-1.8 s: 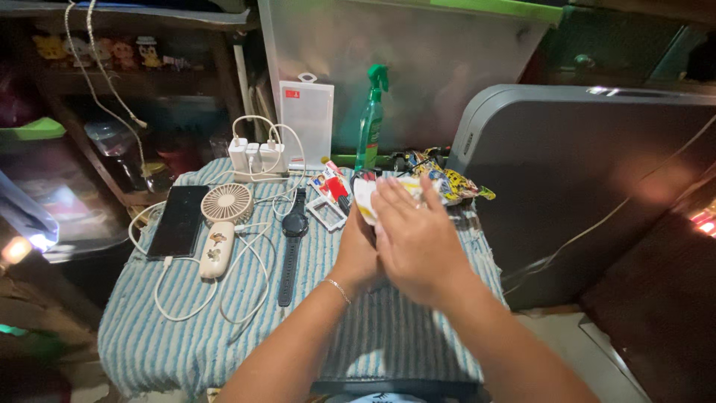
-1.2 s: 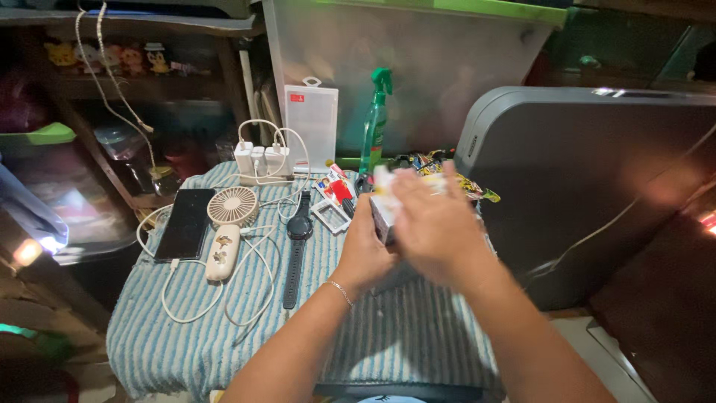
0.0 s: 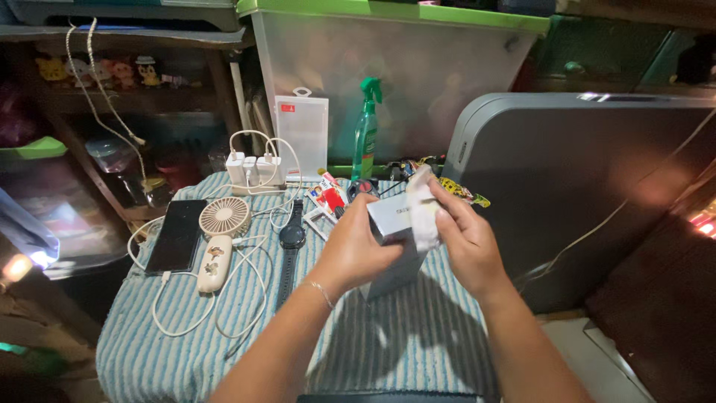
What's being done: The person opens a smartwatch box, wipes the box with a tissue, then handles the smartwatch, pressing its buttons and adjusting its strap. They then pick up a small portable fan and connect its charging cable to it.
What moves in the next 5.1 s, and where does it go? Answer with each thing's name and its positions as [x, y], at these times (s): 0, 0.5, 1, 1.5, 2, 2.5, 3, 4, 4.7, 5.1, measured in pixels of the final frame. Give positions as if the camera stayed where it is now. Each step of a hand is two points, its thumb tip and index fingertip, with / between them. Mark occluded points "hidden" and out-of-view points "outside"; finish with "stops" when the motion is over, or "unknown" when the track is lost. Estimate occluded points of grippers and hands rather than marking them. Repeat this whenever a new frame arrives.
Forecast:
silver smartwatch box: [395, 241] [417, 240] [398, 250] [394, 251] [390, 253] [390, 250] [403, 246] [407, 251] [395, 219] [420, 198]
white tissue: [422, 209] [352, 234] [431, 229] [431, 226] [420, 229] [378, 240] [349, 249] [451, 246] [372, 195] [359, 213]
left hand: [403, 244]/[383, 204] [374, 269]/[358, 215] [366, 282]/[355, 242] [366, 282]/[355, 244] [364, 284]/[353, 245] [366, 284]/[353, 245] [363, 283]/[350, 238] [371, 271]/[368, 242] [399, 234]/[379, 189] [400, 236]/[382, 190]
right hand: [437, 211]/[426, 189] [365, 257]/[356, 221] [431, 249]/[437, 216] [424, 248]/[429, 218] [414, 249]/[417, 220] [383, 265]/[382, 235] [359, 276]/[359, 242] [460, 247]/[444, 241] [383, 221]/[380, 185] [369, 241]/[367, 206]

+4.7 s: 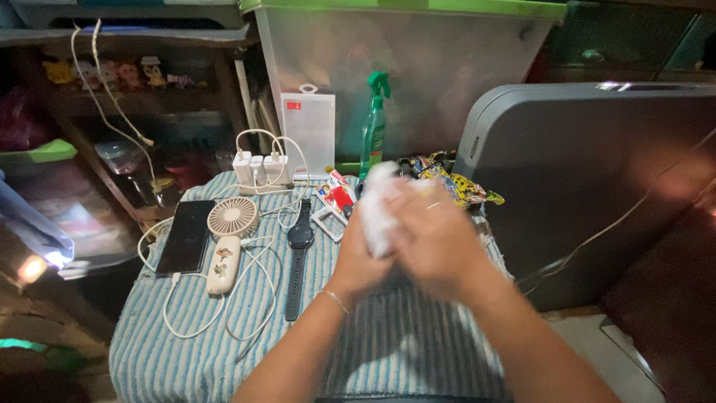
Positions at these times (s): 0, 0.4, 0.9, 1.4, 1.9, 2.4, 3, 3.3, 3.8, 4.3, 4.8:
silver smartwatch box: [403, 229] [430, 207] [383, 255] [391, 274] [396, 266] [394, 265] [399, 266] [411, 258] [416, 261] [410, 262] [400, 266]
white tissue: [378, 207] [366, 224] [380, 199] [430, 230] [414, 243] [409, 230] [424, 239] [353, 258] [366, 255] [393, 247] [429, 243]
left hand: [408, 246]/[386, 199] [409, 248]/[388, 199] [389, 271]/[373, 232] [349, 255]/[344, 248] [334, 242]/[348, 245] [336, 242]/[349, 247] [335, 244]/[349, 249] [335, 244]/[348, 245] [338, 247]/[351, 249] stops
right hand: [390, 234]/[386, 197] [376, 255]/[373, 217] [393, 234]/[389, 200] [443, 253]/[427, 228] [415, 268]/[414, 242] [404, 258]/[408, 233] [419, 259]/[430, 228] [353, 309]/[351, 263] [368, 293]/[372, 254] [389, 280]/[392, 246] [420, 282]/[422, 250]

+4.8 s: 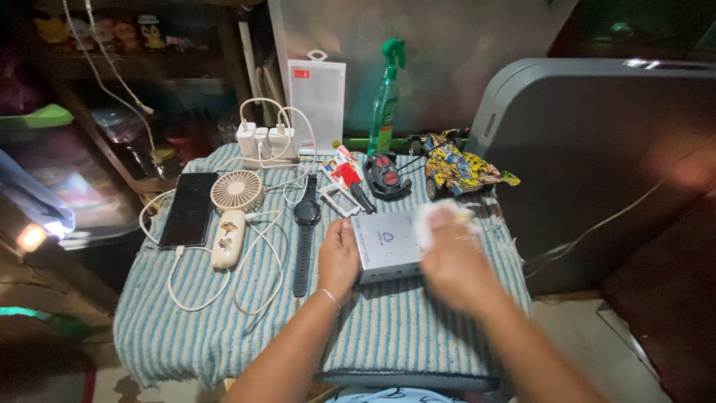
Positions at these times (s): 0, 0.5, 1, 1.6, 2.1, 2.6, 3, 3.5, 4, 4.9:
silver smartwatch box: [405, 244] [408, 246] [456, 227] [451, 236] [462, 237] stops
white tissue: [436, 222] [459, 231] [509, 216] [469, 209] [485, 227] stops
left hand: [347, 223]/[354, 226] [361, 228]/[356, 229] [415, 199]/[404, 204] [366, 235]/[342, 211] [304, 227]/[300, 214] [287, 227]/[286, 208] [291, 223]/[290, 209] [292, 221]/[292, 212] [292, 224]/[291, 211] [302, 219]/[296, 205]
right hand: [429, 262]/[432, 229] [457, 250]/[466, 221] [517, 232]/[518, 212] [455, 219]/[455, 194] [354, 212]/[351, 195] [325, 211]/[325, 204] [325, 222]/[324, 217] [316, 246]/[313, 222] [321, 233]/[320, 213] [318, 208]/[330, 194]

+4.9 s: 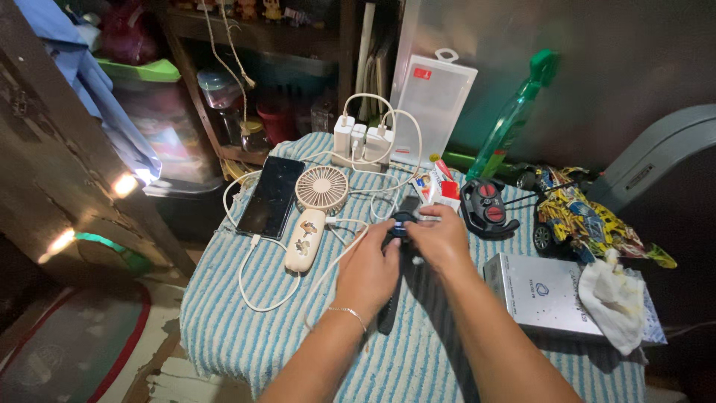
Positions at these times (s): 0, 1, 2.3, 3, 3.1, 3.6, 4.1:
black smartwatch: [402, 227] [451, 218] [433, 211] stops
left hand: [396, 242]/[390, 223] [427, 214]/[444, 207] [410, 207]/[434, 204] stops
right hand: [406, 224]/[421, 211] [465, 220]/[472, 202] [464, 250]/[443, 230] [473, 236]/[469, 204] [470, 237]/[467, 205] [464, 242]/[460, 210] [449, 245]/[445, 220]

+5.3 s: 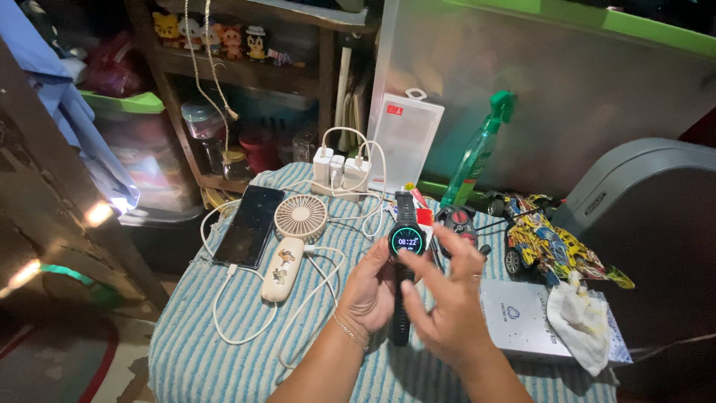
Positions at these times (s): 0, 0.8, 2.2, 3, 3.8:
right hand: [407, 287]/[403, 256] [418, 278]/[416, 249] [426, 271]/[436, 239] [426, 266]/[435, 237] [431, 272]/[437, 244]

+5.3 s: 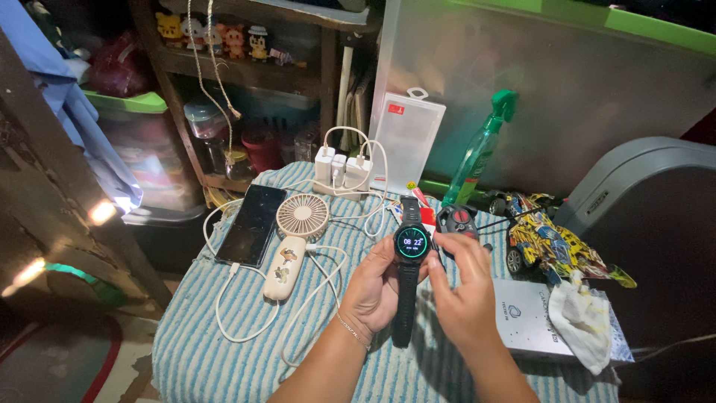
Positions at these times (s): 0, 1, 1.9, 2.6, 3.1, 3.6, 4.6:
black smartwatch: [413, 243] [424, 250] [421, 257] [422, 258] [420, 256] [425, 263] [415, 252]
left hand: [390, 238]/[410, 239] [408, 251]/[418, 238] [411, 252]/[415, 239] [426, 282]/[423, 237] [424, 279]/[417, 234] [429, 284]/[426, 240] [421, 274]/[412, 230]
right hand: [434, 263]/[438, 239] [436, 253]/[433, 240] [432, 252]/[429, 241] [437, 252]/[435, 244] [444, 251]/[435, 244] [443, 245]/[439, 247] [451, 270]/[440, 262]

